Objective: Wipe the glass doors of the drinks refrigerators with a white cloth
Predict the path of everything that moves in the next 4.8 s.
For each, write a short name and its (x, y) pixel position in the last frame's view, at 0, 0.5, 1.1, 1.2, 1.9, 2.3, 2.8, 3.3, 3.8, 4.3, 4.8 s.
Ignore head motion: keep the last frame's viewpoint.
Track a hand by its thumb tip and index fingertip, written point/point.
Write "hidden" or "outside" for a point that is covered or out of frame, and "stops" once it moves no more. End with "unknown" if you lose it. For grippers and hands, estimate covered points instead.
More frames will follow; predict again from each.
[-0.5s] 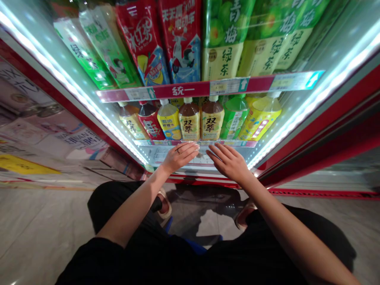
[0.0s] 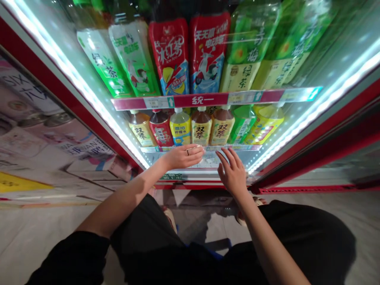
white cloth: (202, 150) (200, 152) (194, 151) (196, 151) (194, 150) (188, 148) (181, 148) (176, 147) (169, 151) stops
left hand: (197, 160)/(204, 161) (196, 167)/(204, 157) (191, 154)/(203, 152) (192, 155)/(204, 154) (188, 152)/(200, 147) (182, 156)/(193, 153) (175, 155)/(184, 152) (170, 155)/(178, 150) (164, 153)/(171, 148) stops
right hand: (222, 164)/(216, 150) (204, 165)/(207, 149) (205, 167)/(207, 151) (206, 167)/(208, 151) (205, 169)/(207, 152) (199, 170)/(200, 153) (198, 171)/(198, 154) (193, 173)/(191, 156) (194, 173)/(192, 156) (191, 173)/(189, 157) (191, 174)/(188, 158)

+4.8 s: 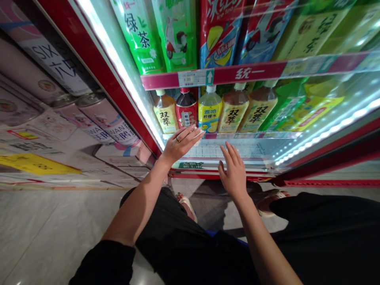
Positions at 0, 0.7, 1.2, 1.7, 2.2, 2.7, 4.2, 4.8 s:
white cloth: (199, 136) (199, 136) (200, 136) (201, 136) (202, 135) (198, 135) (175, 138) (167, 138)
left hand: (191, 139)/(205, 134) (191, 140)/(204, 134) (195, 139)/(206, 133) (193, 140)/(206, 134) (194, 139)/(207, 135) (191, 143)/(204, 138) (169, 141)/(178, 134) (161, 137)/(168, 130)
right hand: (221, 162)/(220, 144) (221, 162)/(219, 146) (221, 162)/(218, 147) (219, 163)/(217, 147) (218, 163)/(215, 147) (217, 163)/(214, 148) (205, 168)/(198, 152) (203, 169)/(195, 154)

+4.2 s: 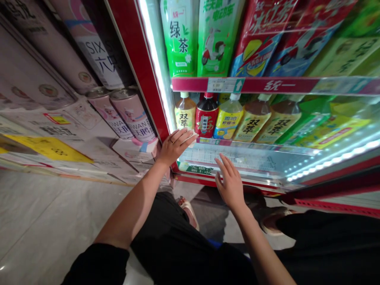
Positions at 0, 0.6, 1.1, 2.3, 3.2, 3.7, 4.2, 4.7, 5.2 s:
white cloth: (193, 139) (185, 138) (179, 141) (191, 137) (167, 131) (164, 129) (163, 135) (171, 144) (172, 140)
left hand: (186, 142)/(198, 136) (179, 137)/(188, 131) (173, 138)/(179, 128) (182, 145)/(187, 128) (147, 135)/(148, 116) (145, 135)/(150, 117) (149, 138)/(149, 121) (155, 135)/(151, 121) (155, 134)/(152, 122)
right hand: (219, 173)/(214, 156) (216, 174)/(211, 158) (220, 173)/(216, 157) (186, 143)/(186, 138) (171, 140)/(161, 137) (172, 134)/(160, 127) (172, 141)/(162, 135) (180, 148)/(170, 142) (180, 147)/(172, 137)

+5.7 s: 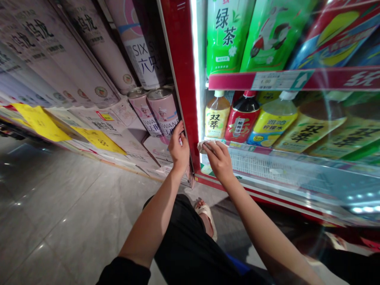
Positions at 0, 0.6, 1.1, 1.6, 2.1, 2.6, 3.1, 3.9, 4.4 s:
white cloth: (202, 146) (201, 149) (199, 152) (198, 152) (199, 149) (200, 150) (203, 152) (207, 151) (208, 152)
left hand: (181, 136)/(181, 121) (181, 138)/(183, 125) (181, 138)/(184, 125) (181, 137)/(184, 125) (181, 137)/(184, 126) (181, 137)/(184, 125) (180, 138)/(183, 125) (189, 141)/(201, 133) (194, 143)/(205, 141)
right hand: (208, 152)/(200, 143) (207, 153)/(198, 146) (203, 155)/(195, 148) (201, 156)/(194, 150) (203, 153)/(195, 147) (205, 154)/(197, 146) (208, 156)/(200, 149) (213, 155)/(205, 148) (214, 155)/(205, 148)

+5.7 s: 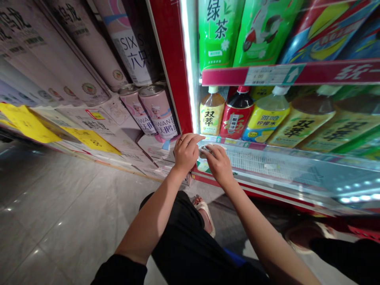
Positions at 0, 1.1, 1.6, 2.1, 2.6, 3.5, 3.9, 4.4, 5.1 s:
white cloth: (204, 151) (208, 149) (211, 149) (209, 152) (210, 154) (212, 155) (217, 156) (232, 155) (252, 159)
left hand: (192, 142)/(205, 139) (196, 142)/(207, 141) (196, 142)/(207, 141) (198, 142)/(208, 142) (199, 143)/(209, 142) (200, 144)/(211, 143) (205, 145)/(215, 144) (216, 147)/(226, 146) (245, 162)/(252, 157)
right hand: (207, 155)/(199, 150) (213, 153)/(204, 146) (215, 152)/(208, 146) (214, 154)/(207, 149) (213, 157)/(205, 151) (217, 158)/(208, 153) (222, 160)/(214, 153) (236, 160)/(228, 152) (257, 164)/(249, 156)

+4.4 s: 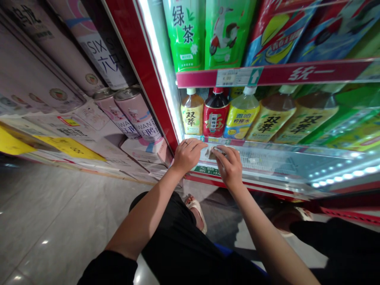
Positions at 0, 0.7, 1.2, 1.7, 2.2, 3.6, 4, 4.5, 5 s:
white cloth: (213, 153) (231, 155) (240, 156) (251, 154) (267, 155) (269, 160) (277, 160) (282, 160) (275, 161)
left hand: (197, 146)/(207, 145) (225, 159)/(231, 153) (230, 160)/(237, 156) (228, 160)/(239, 157) (228, 161)/(238, 158) (234, 164)/(245, 162) stops
right hand: (217, 157)/(209, 150) (236, 160)/(229, 153) (250, 160)/(247, 153) (259, 159)/(258, 156) (271, 160)/(274, 156) (275, 162)/(277, 160) (281, 163)/(284, 161) (287, 163)/(290, 161) (280, 164)/(282, 162)

